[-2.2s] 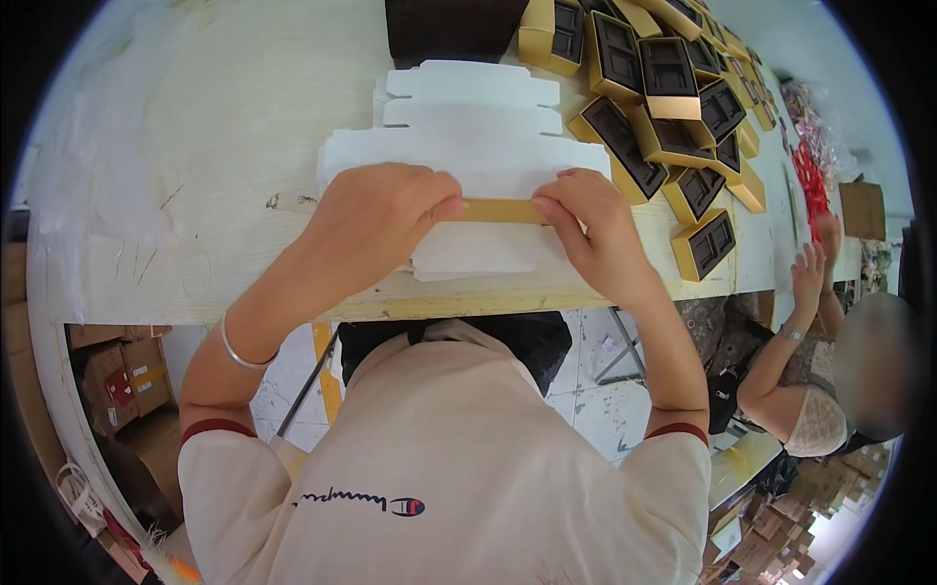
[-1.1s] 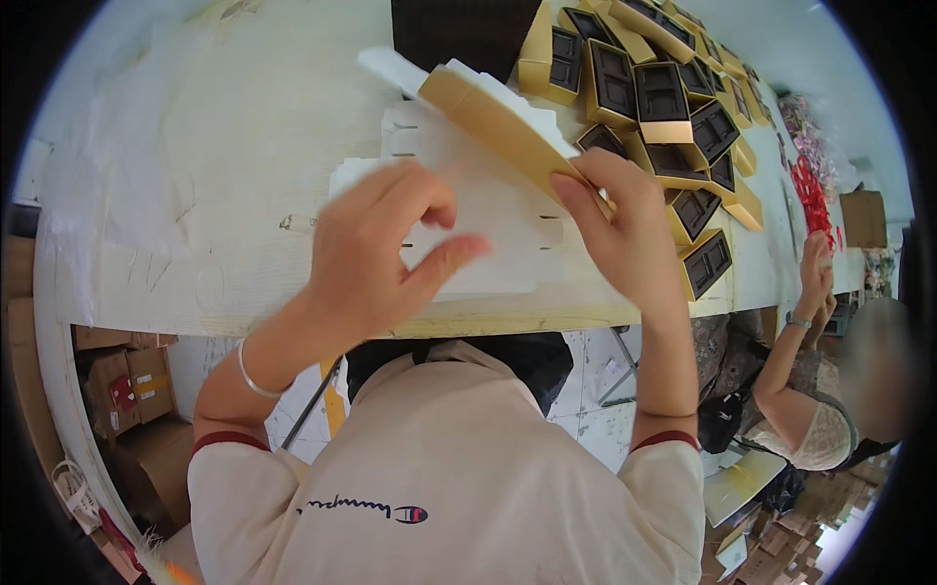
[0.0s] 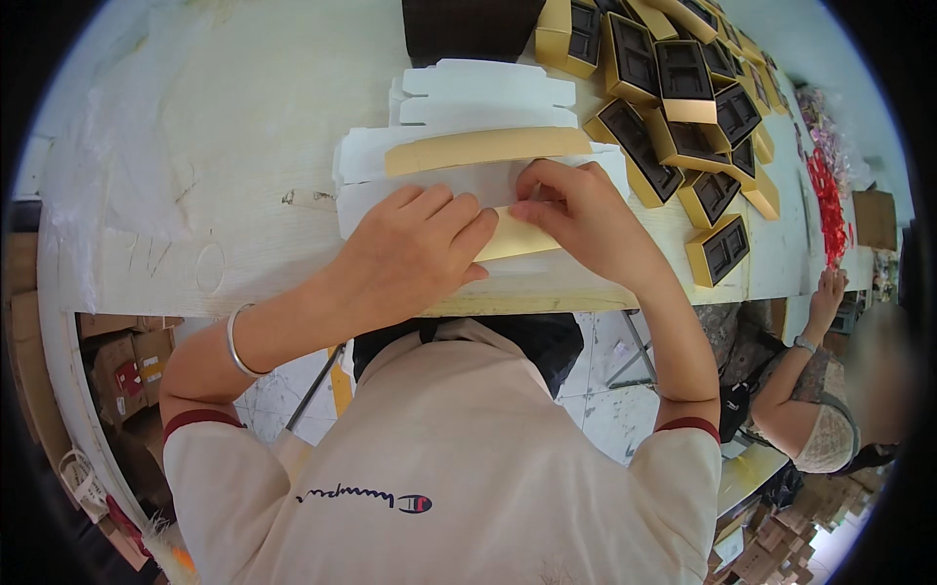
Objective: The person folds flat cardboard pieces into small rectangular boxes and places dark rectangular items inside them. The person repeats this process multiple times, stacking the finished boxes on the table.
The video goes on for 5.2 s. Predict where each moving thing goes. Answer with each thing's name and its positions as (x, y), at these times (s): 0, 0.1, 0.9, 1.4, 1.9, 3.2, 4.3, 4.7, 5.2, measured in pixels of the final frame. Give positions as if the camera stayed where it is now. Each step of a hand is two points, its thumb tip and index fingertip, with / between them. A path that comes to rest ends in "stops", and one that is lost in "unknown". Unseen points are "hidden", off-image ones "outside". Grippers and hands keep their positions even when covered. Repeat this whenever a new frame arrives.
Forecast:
gold and white cardboard box: (483, 190) (482, 191) (489, 174) (480, 199) (499, 184) (496, 146) (498, 178) (490, 186) (506, 162)
left hand: (462, 279)/(482, 233) (467, 278)/(485, 234) (461, 211)/(462, 194) (423, 161)/(464, 128) (452, 247)/(477, 227) (486, 223)/(472, 212) (466, 264)/(487, 228) (452, 272)/(452, 229) (479, 233)/(491, 215)
right hand: (516, 217)/(526, 205) (525, 224)/(528, 201) (540, 198)/(539, 196) (505, 254)/(505, 245) (534, 259)/(523, 241) (505, 217)/(519, 193) (509, 280)/(500, 249) (552, 272)/(533, 235) (520, 279)/(510, 228)

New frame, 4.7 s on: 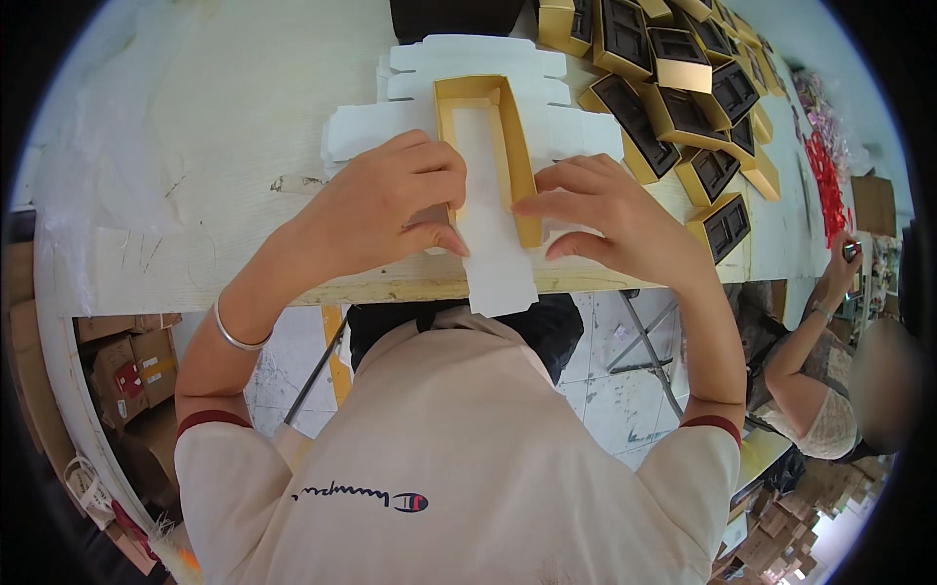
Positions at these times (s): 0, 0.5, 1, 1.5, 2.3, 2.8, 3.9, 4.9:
gold and white cardboard box: (483, 164) (498, 140) (479, 148) (480, 136) (479, 149) (465, 149) (486, 178) (479, 191)
dark brown plastic tray insert: hidden hidden hidden hidden hidden outside (525, 170) (482, 181)
left hand: (446, 255)/(444, 210) (473, 213)/(485, 194) (470, 217)/(474, 225) (467, 222)/(468, 203) (453, 226)/(432, 196) (418, 207)/(417, 141) (436, 214)/(464, 125) (451, 232)/(497, 126)
right hand: (550, 252)/(529, 213) (516, 259)/(505, 207) (496, 248)/(512, 223) (504, 217)/(504, 194) (543, 168)/(535, 144) (564, 15)/outside (561, 124)/(570, 156) (558, 228)/(522, 181)

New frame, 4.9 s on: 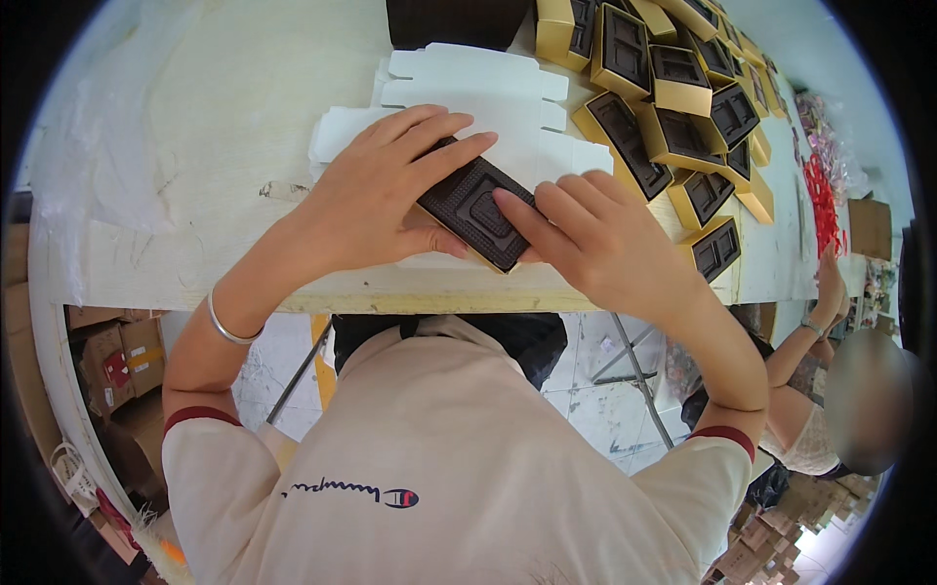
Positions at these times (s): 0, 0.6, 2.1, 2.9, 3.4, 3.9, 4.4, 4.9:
gold and white cardboard box: (466, 209) (475, 205) (765, 3) hidden hidden hidden hidden hidden
dark brown plastic tray insert: (468, 200) (477, 197) outside hidden hidden hidden hidden hidden
gold and white cardboard box: hidden hidden (453, 163) (458, 155) (450, 140) (455, 80) (458, 206) (465, 185)
left hand: (437, 247)/(487, 143) (442, 244)/(491, 143) (405, 285)/(412, 205) (418, 210)/(419, 187) (438, 210)/(435, 193) (460, 214)/(429, 130) (388, 210)/(414, 209) (459, 270)/(462, 218)
right hand: (543, 250)/(509, 203) (526, 265)/(517, 232) (791, 33)/(805, 22) (518, 206)/(520, 189) (518, 205)/(512, 187) (515, 148)/(527, 152) (541, 305)/(533, 269) (488, 233)/(500, 206)

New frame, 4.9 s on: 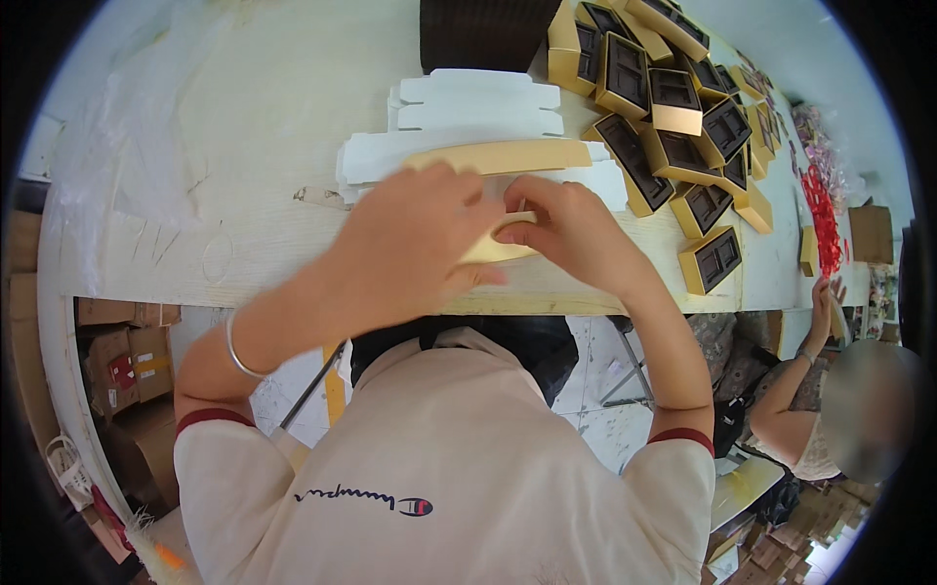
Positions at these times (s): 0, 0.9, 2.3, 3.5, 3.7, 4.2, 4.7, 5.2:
gold and white cardboard box: (490, 190) (495, 181) (462, 165) (465, 157) (465, 159) (503, 151) (470, 216) (463, 184)
left hand: (483, 270)/(487, 221) (458, 205)/(456, 190) (466, 246)/(459, 221) (464, 237)/(458, 212) (454, 239)/(454, 225) (434, 199)/(447, 177) (424, 265)/(449, 226) (467, 264)/(466, 253)
right hand: (508, 240)/(518, 215) (525, 207)/(517, 201) (480, 243)/(480, 226) (497, 241)/(489, 218) (490, 243)/(483, 230) (532, 207)/(519, 179) (535, 286)/(511, 257) (490, 260)/(487, 240)

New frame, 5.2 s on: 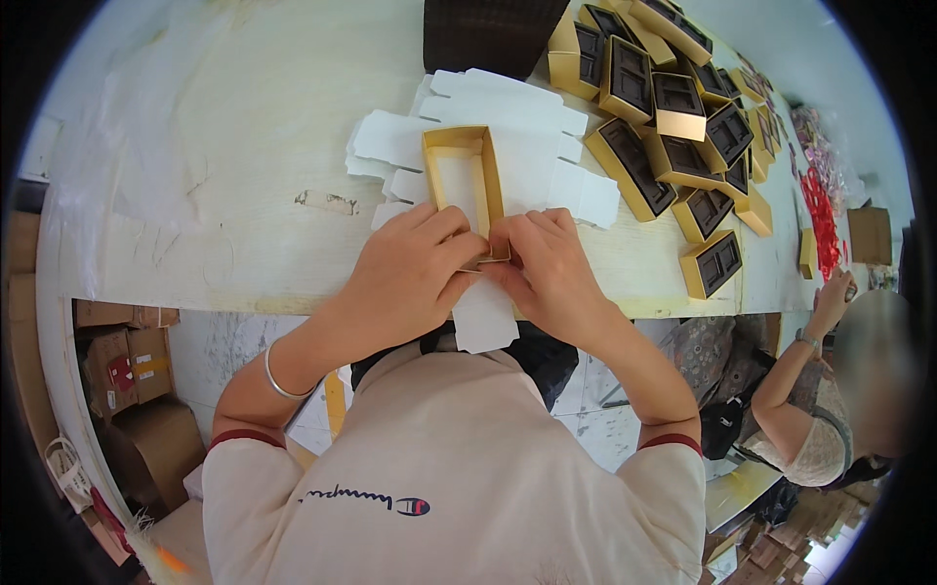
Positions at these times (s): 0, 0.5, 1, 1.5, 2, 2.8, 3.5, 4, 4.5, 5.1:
gold and white cardboard box: (466, 190) (459, 200) (454, 189) (457, 182) (463, 181) (477, 190) (511, 221) (499, 219) (492, 211) (483, 206)
dark brown plastic tray insert: hidden hidden hidden outside outside outside (563, 214) (518, 218) (496, 203) (485, 202)
left hand: (469, 270)/(468, 259) (463, 273)/(463, 257) (464, 254)/(451, 236) (456, 266)/(428, 241) (468, 252)/(445, 232) (432, 238)/(421, 152) (453, 259)/(475, 170) (448, 247)/(474, 160) (459, 245)/(488, 155) (485, 258)/(495, 164)
right hand: (492, 266)/(489, 246) (486, 308)/(483, 279) (484, 253)/(480, 239) (498, 152)/(496, 120) (489, 151)/(496, 139) outside (575, 178)/(574, 182) (588, 253)/(573, 196) (567, 243)/(545, 211) (554, 245)/(530, 220)

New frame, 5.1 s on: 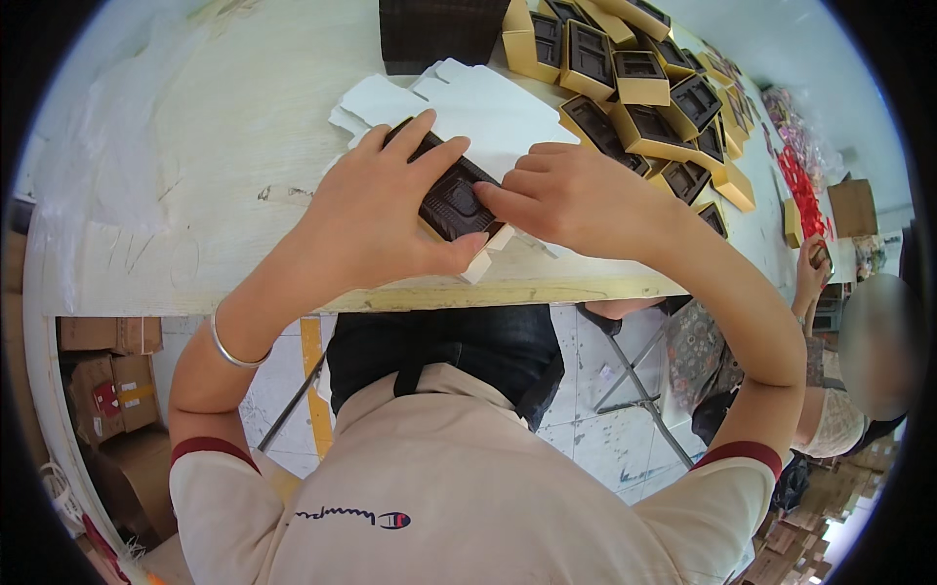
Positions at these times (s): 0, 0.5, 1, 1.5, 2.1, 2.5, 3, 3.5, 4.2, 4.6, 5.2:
gold and white cardboard box: (447, 187) (440, 188) (463, 186) (693, 27) hidden hidden hidden hidden hidden hidden hidden
dark brown plastic tray insert: (448, 183) (442, 182) (464, 176) (699, 25) hidden hidden hidden hidden hidden hidden hidden
gold and white cardboard box: hidden hidden hidden (480, 133) (440, 171) (433, 178) (432, 170) (433, 163) (475, 133) (446, 216) (428, 195)
stack of flat white cardboard blanks: (457, 154) (457, 154) (457, 154) (457, 154) (441, 175) (433, 181) stops
left hand: (451, 240)/(455, 142) (450, 228)/(459, 141) (290, 413)/(464, 246) unknown
right hand: (524, 222)/(496, 197) (468, 323)/(475, 216) (500, 241)/(497, 182) (717, 28)/(726, 8) (491, 284)/(500, 212) (499, 288)/(498, 230) (495, 218)/(508, 209) (493, 235)/(483, 214) (508, 184)/(524, 179) (550, 299)/(556, 246) (486, 223)/(491, 206)

